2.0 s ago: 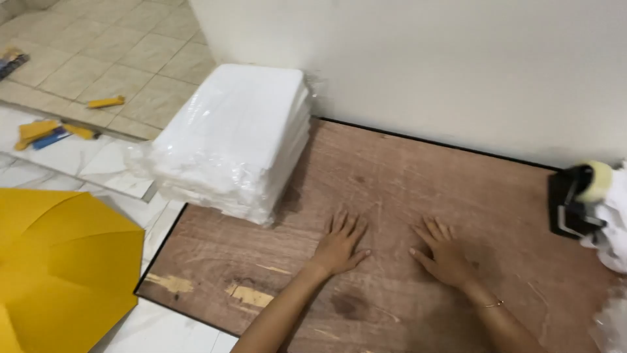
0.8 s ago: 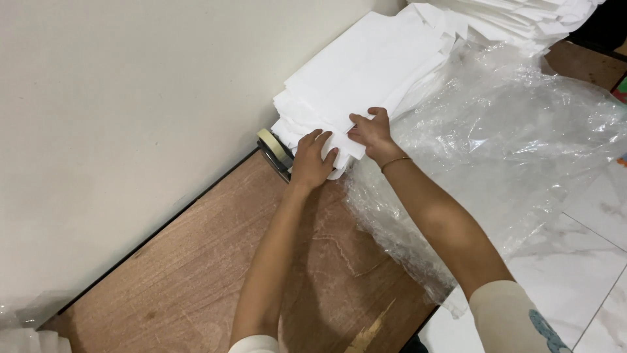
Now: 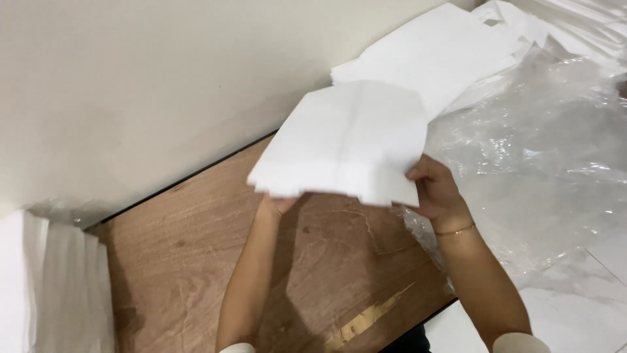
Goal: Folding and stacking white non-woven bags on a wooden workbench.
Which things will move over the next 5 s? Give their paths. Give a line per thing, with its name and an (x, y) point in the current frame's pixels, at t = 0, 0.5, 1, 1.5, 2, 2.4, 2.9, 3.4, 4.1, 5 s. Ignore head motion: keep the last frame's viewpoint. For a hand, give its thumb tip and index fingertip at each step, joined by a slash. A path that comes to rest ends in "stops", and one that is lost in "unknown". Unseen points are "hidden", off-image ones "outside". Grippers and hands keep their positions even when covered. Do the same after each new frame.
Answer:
white non-woven bag: (345, 142) (270, 235) (256, 233) (261, 229) stops
left hand: (277, 146)/(302, 142) (235, 249)/(220, 233) (226, 248)/(218, 235) (233, 247)/(221, 233) (244, 248)/(227, 236) stops
right hand: (409, 176)/(385, 155) (335, 218)/(316, 221) (320, 251)/(315, 265) (313, 236)/(319, 220) (312, 251)/(308, 235) (311, 248)/(310, 233) (312, 246)/(311, 234) (313, 244)/(311, 233) stops

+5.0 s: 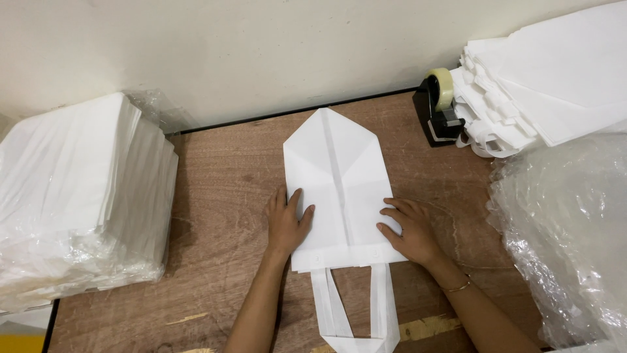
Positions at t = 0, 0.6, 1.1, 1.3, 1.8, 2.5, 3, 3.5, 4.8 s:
white non-woven bag: (560, 74) (560, 74) (560, 74) (560, 74) (560, 74) (438, 41) (355, 164) (335, 195) (364, 184)
left hand: (312, 205)/(299, 190) (314, 207)/(297, 190) (327, 208)/(300, 181) (372, 181)/(354, 150) (511, 156)/(501, 130) (530, 129)/(516, 119) (305, 170)/(289, 152) (294, 193)/(275, 173) (430, 147)/(417, 127)
right hand: (382, 224)/(381, 214) (372, 203)/(374, 189) (370, 206)/(370, 183) (426, 139)/(435, 124) (571, 112)/(573, 94) (577, 147)/(607, 94) (524, 199)/(439, 220) (393, 293)/(396, 250) (534, 135)/(559, 106)

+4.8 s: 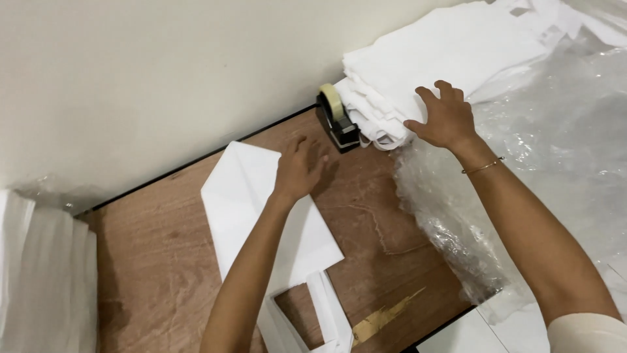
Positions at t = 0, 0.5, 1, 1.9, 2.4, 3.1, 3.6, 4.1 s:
white non-woven bag: (436, 54) (439, 59) (420, 155) (270, 226) stops
left hand: (329, 155)/(315, 139) (406, 147)/(404, 128) (318, 114)/(342, 128) (221, 200)/(206, 187) (220, 196)/(207, 184) (237, 199)/(217, 189) (306, 151)/(292, 132) (401, 148)/(404, 128)
right hand: (409, 122)/(421, 92) (445, 96)/(473, 96) (488, 118)/(473, 61) (333, 309)/(327, 275) (323, 302)/(316, 285) (307, 254)/(310, 228) (428, 95)/(429, 96) (432, 101)/(430, 85)

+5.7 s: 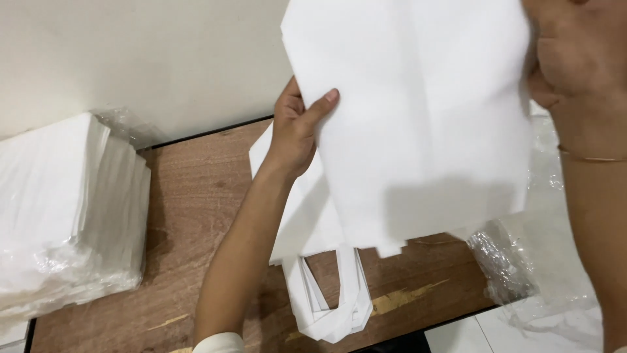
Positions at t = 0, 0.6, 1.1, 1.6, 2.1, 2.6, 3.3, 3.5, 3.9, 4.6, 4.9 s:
white non-woven bag: (416, 113) (304, 180) (305, 191) (305, 188) (305, 188) (305, 188) (305, 188) (305, 188) (305, 188) hidden hidden
white non-woven bag: hidden (496, 65) (496, 65) (496, 65) (496, 65) (504, 60) (500, 24) (473, 45) (363, 145) (343, 158) (303, 170)
left hand: (333, 93)/(326, 67) (257, 158)/(247, 147) (262, 171)/(248, 159) (293, 179)/(281, 163) (394, 152)/(391, 132) (457, 137)/(472, 121) (429, 102)/(392, 83) (375, 120)/(379, 113) (320, 139)/(307, 120) (197, 106)/(194, 78) (248, 159)/(240, 145)
right hand: (497, 1)/outside (362, 278)/(357, 237) (353, 291)/(350, 265) (346, 258)/(345, 236) (480, 125)/(487, 108) (491, 99)/(487, 96) outside (609, 65)/(603, 65) (391, 186)/(370, 199) (474, 215)/(442, 194) (389, 291)/(356, 260)

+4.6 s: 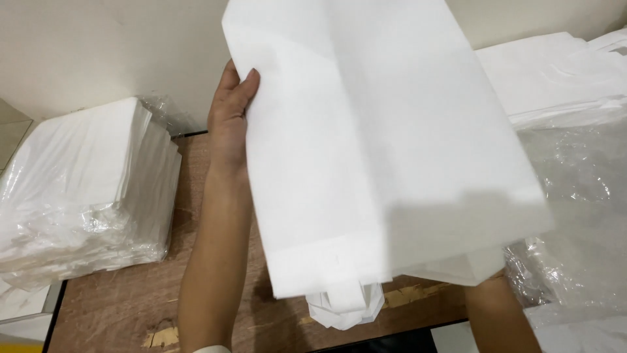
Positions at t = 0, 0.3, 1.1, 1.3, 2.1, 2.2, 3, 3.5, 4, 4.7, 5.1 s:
white non-woven bag: (377, 137) (332, 157) (329, 186) (328, 183) (328, 183) (328, 183) (330, 183) stops
left hand: (258, 77)/(257, 54) (281, 144)/(273, 132) (292, 167)/(280, 153) (324, 171)/(311, 156) (319, 162)/(306, 149) (317, 162)/(304, 150) (305, 163)/(289, 149) (275, 152)/(272, 149) (285, 154)/(281, 148) (295, 153)/(285, 148) (296, 154)/(284, 148)
right hand: (498, 197)/(467, 180) (410, 270)/(377, 245) (374, 255)/(377, 238) (330, 241)/(331, 213) (330, 159)/(337, 143) (331, 160)/(337, 145) (340, 159)/(350, 133) (359, 147)/(365, 132) (365, 146)/(367, 133) (360, 146)/(364, 136) (354, 149)/(361, 135)

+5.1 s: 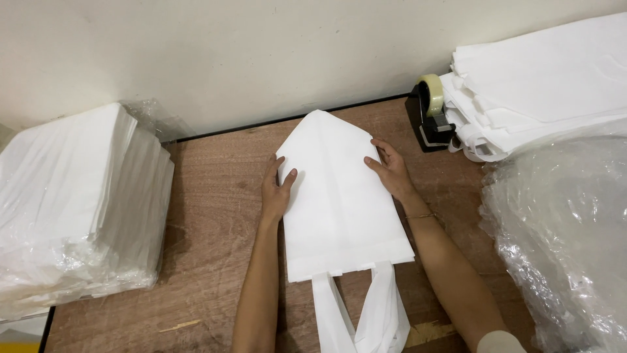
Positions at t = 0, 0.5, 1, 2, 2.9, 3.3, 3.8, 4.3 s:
white non-woven bag: (544, 69) (544, 69) (544, 69) outside (339, 154) (340, 191) (340, 194) (341, 196)
left hand: (296, 168)/(283, 159) (323, 178)/(313, 161) (350, 158)/(338, 136) (495, 102)/(443, 37) (287, 144)/(276, 131) (295, 177)/(285, 169) (295, 181)/(287, 182) (296, 186)/(285, 180)
right hand: (362, 160)/(371, 143) (341, 193)/(348, 165) (417, 150)/(417, 133) outside (409, 292)/(411, 242) (393, 316)/(385, 296) (399, 336)/(389, 320) outside/(395, 324)

